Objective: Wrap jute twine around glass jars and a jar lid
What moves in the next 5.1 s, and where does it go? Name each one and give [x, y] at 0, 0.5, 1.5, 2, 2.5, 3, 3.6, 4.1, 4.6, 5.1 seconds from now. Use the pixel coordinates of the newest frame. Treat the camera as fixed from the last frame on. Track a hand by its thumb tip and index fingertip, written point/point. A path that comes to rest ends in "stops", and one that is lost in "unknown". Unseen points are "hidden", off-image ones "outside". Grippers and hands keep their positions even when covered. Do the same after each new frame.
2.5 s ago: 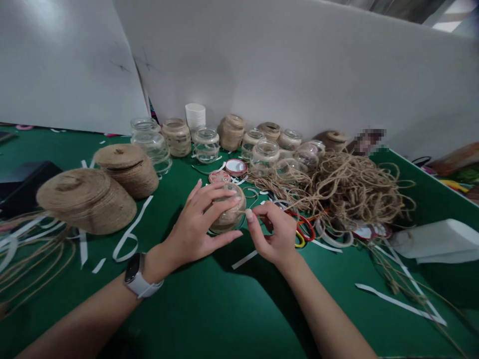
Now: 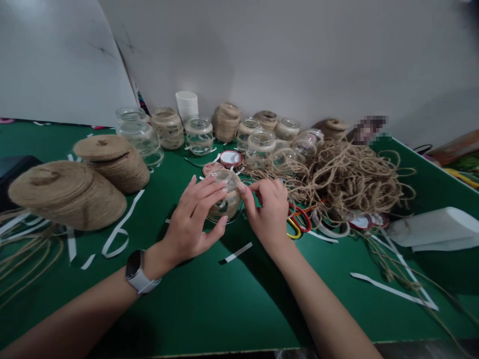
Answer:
jute twine strand: [244, 186] [246, 196] [246, 195] [248, 202] [250, 189] [248, 189] [246, 198] [248, 191] [251, 199] [251, 202]
left hand: [223, 217]/[229, 195] [220, 216]/[233, 198] [219, 211]/[222, 187] [227, 214]/[224, 196] [225, 217]/[226, 199] [229, 218]/[231, 206] [223, 215]/[232, 195] [230, 214]/[233, 198] [223, 212]/[231, 197] [229, 221]/[225, 203]
right hand: [244, 186]/[249, 198] [246, 199]/[248, 208] [249, 200]/[246, 199] [254, 199]/[251, 208] [251, 192]/[251, 205] [245, 190]/[250, 203] [248, 200]/[249, 207] [247, 192]/[251, 207] [253, 190]/[254, 200] [255, 195]/[257, 211]

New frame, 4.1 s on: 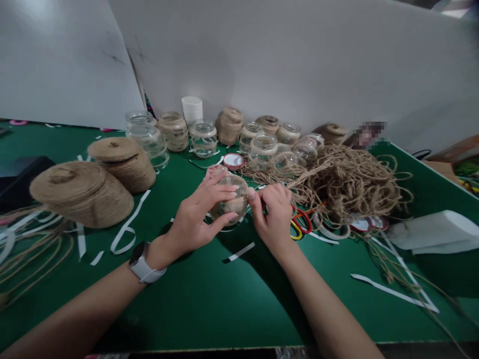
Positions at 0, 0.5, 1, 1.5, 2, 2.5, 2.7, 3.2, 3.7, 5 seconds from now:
glass jar wrapped in jute twine: [229, 200] [229, 199] [226, 202] [227, 204] [227, 204] [219, 201] stops
jute twine strand: [251, 191] [254, 199] [254, 202] [253, 200] [265, 193] [285, 184] [283, 185] [285, 196] [282, 186] [273, 197]
left hand: [235, 213]/[237, 198] [227, 211]/[236, 196] [234, 220]/[230, 203] [230, 210]/[229, 204] [232, 213]/[247, 198] [271, 211]/[267, 199] [275, 199]/[268, 196] [272, 194]/[266, 202] [265, 195]/[258, 201] [263, 204]/[257, 208]
right hand: [251, 192]/[254, 207] [256, 190]/[257, 200] [259, 195]/[260, 210] [255, 195]/[258, 210] [272, 190]/[263, 190] [291, 190]/[291, 182] [285, 191]/[287, 186] [303, 200]/[298, 205] [310, 193]/[309, 184] [381, 128]/[374, 121]

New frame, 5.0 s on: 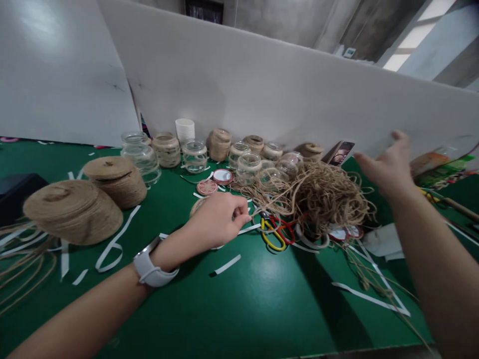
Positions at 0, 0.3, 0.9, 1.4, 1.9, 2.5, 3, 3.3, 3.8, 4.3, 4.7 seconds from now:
glass jar wrapped in jute twine: [206, 214] [206, 214] [206, 214] [206, 214] [206, 214] [212, 222] [215, 220] [216, 221] [215, 218] [218, 223] [219, 225]
jute twine strand: [258, 211] [260, 211] [259, 212] [264, 209] [261, 212] [228, 232] [233, 218] [233, 217] [235, 222] [238, 222] [239, 224]
left hand: [248, 218]/[243, 222] [250, 216]/[243, 220] [248, 218]/[243, 222] [246, 218]/[241, 224] [266, 235]/[255, 226] [221, 233]/[226, 212] [220, 235]/[226, 217] [215, 232]/[227, 217] [212, 227]/[210, 194] [226, 245]/[217, 201] [219, 227]/[226, 220]
right hand: [343, 151]/[339, 145] [267, 220]/[266, 219] [330, 187]/[339, 157] [290, 202]/[284, 203] [280, 220]/[258, 196] [227, 232]/[237, 237] [233, 218]/[240, 230] [234, 218]/[235, 230] [235, 222]/[233, 229] [237, 222]/[237, 230] [237, 225]/[238, 232]

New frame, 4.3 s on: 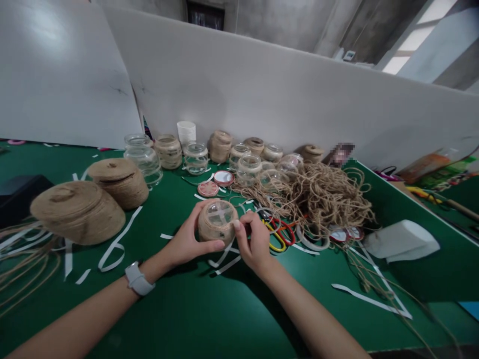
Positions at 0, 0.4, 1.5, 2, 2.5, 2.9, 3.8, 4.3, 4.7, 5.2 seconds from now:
jute twine strand: [237, 222] [238, 225] [241, 229] [241, 230] [241, 230] [241, 230] [237, 231] [240, 230] [234, 233] [231, 234]
left hand: [226, 246]/[217, 202] [219, 227]/[226, 220] [220, 236]/[225, 227] [223, 245]/[218, 216] [223, 242]/[216, 212] [220, 242]/[217, 216] [215, 233]/[219, 230] [217, 238]/[218, 234] [208, 230]/[219, 219] [208, 231]/[218, 227]
right hand: [236, 222]/[237, 230] [237, 225]/[237, 233] [240, 229]/[239, 236] [241, 230]/[239, 236] [241, 230]/[239, 235] [241, 229]/[239, 235] [238, 231]/[236, 237] [241, 230]/[238, 237] [238, 233]/[235, 236] [234, 234]/[232, 238]

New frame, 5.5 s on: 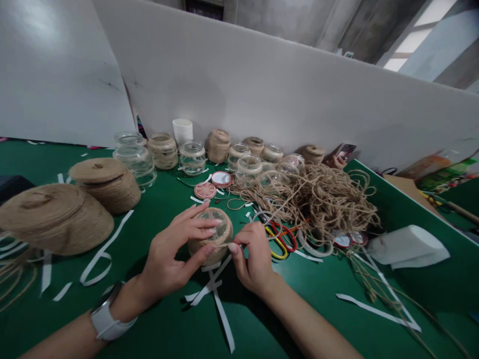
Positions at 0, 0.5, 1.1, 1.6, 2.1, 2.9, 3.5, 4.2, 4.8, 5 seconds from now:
jute twine strand: [230, 244] [230, 245] [230, 242] [233, 239] [232, 233] [231, 237] [235, 233] [233, 242] [231, 224] [230, 222]
left hand: [210, 244]/[213, 237] [204, 241]/[219, 233] [214, 249]/[218, 238] [201, 248]/[218, 237] [209, 244]/[221, 238] [213, 241]/[217, 236] [208, 242]/[214, 240] [210, 244]/[217, 229] [211, 243]/[213, 233] [217, 249]/[213, 233]
right hand: [233, 243]/[232, 246] [234, 245]/[232, 249] [234, 242]/[232, 247] [234, 240]/[234, 249] [234, 231]/[236, 239] [234, 238]/[233, 245] [242, 229]/[239, 237] [240, 239]/[238, 244] [233, 222]/[234, 230] [232, 221]/[233, 231]

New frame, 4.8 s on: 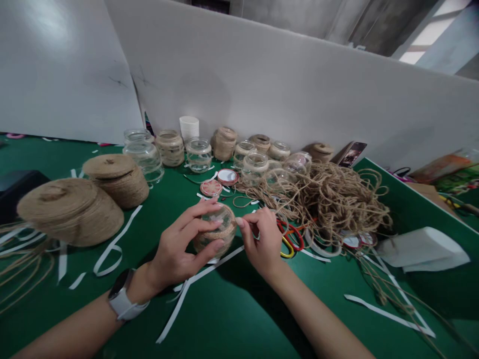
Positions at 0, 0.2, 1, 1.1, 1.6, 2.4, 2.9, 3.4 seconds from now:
jute twine strand: [238, 220] [237, 218] [243, 226] [243, 225] [245, 219] [246, 229] [242, 222] [250, 216]
left hand: [219, 239]/[221, 229] [224, 245]/[221, 228] [229, 242]/[227, 230] [228, 244]/[227, 231] [229, 237]/[227, 234] [225, 239]/[218, 223] [225, 236]/[217, 225] [216, 228]/[227, 217]
right hand: [240, 219]/[241, 227] [239, 217]/[240, 228] [245, 225]/[244, 233] [244, 226]/[244, 233] [244, 219]/[244, 215] [248, 229]/[250, 243] [242, 222]/[243, 229] [258, 216]/[254, 224]

